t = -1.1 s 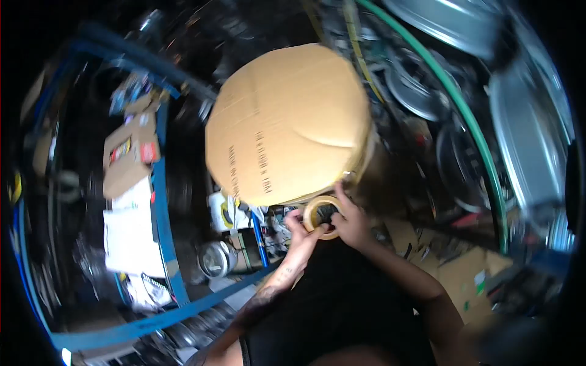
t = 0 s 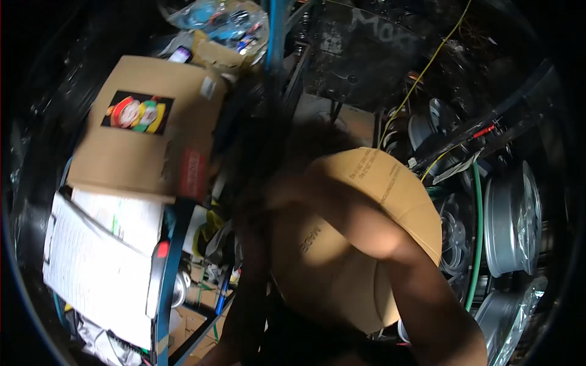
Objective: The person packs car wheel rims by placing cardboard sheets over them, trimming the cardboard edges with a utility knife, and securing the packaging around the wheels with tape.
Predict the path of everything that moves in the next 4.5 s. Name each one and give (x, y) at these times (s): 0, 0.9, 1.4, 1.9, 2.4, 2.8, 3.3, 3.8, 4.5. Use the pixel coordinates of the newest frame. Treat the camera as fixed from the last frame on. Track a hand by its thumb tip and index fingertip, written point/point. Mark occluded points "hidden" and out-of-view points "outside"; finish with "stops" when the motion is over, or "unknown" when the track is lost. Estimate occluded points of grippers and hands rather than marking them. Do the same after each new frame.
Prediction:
roll of tan packing tape: hidden (445, 219) (388, 335) (369, 353) (351, 341) (274, 316) (279, 317) (284, 317) (257, 331)
dark utility knife: (157, 273) (157, 273) (157, 273) (157, 273) (157, 273) (157, 273) (155, 295) (354, 346) (298, 315)
round cardboard-wrapped wheel package: (357, 238) (357, 238) (358, 251) (375, 262) (370, 247) stops
left hand: (249, 201)/(252, 189) (326, 185)/(322, 169) (295, 244)/(292, 221) (338, 318)/(330, 306) (344, 357)/(363, 348) (309, 327)/(305, 319) (295, 324)/(293, 311) (292, 324)/(287, 316) (264, 337)/(259, 326)
right hand: (261, 205)/(268, 202) (448, 218)/(443, 203) (395, 329)/(399, 310) (375, 353)/(387, 339) (360, 345)/(365, 329) (200, 341)/(169, 335) (183, 347)/(167, 326) (346, 358)/(353, 343) (307, 332)/(309, 321)

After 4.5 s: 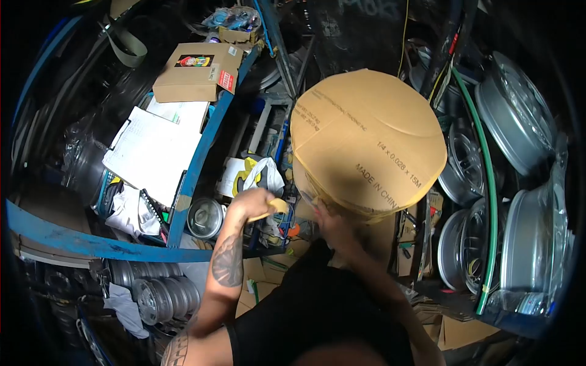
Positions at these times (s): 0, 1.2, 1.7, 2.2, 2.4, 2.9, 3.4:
roll of tan packing tape: (270, 209) (355, 180) (349, 156) (290, 101) (300, 91) (332, 93) (353, 80)
round cardboard-wrapped wheel package: (368, 143) (368, 143) (368, 143) (355, 142) (353, 141) (352, 120) (352, 120)
left hand: (276, 214)/(273, 207) (339, 168)/(344, 172) (337, 154)/(338, 147) (271, 95)/(280, 91) (299, 89)/(302, 83) (322, 77)/(323, 78) (306, 58)/(307, 59)
right hand: (318, 215)/(317, 198) (383, 300)/(384, 298) (380, 276)/(384, 272) (427, 225)/(426, 224) (399, 121)/(401, 113) (327, 96)/(336, 88) (350, 71)/(348, 80)

